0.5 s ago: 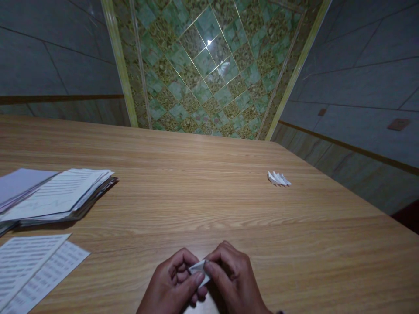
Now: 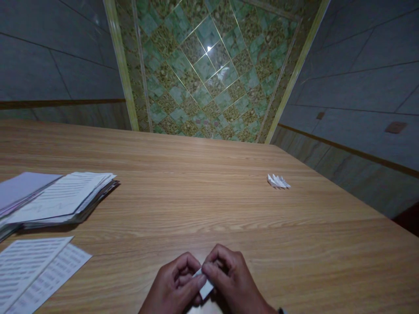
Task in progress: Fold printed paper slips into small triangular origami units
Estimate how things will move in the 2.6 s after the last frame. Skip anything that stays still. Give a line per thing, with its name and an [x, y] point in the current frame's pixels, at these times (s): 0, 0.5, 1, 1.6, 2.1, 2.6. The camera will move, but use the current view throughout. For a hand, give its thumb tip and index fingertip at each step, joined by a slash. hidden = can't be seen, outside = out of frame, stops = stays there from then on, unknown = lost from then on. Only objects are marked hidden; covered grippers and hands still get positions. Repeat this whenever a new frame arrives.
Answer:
small folded white paper slip: [204, 283] [201, 276] [199, 253] [208, 268] [203, 267] [204, 263]
left hand: [211, 270]/[201, 281] [201, 261]/[201, 277] [185, 241]/[183, 250] [189, 255]/[194, 265] [204, 265]/[192, 264] [202, 263]/[191, 249]
right hand: [203, 260]/[206, 276] [208, 265]/[203, 276] [220, 257]/[217, 258] [202, 280]/[206, 275] [201, 272]/[203, 281] [205, 262]/[199, 273]

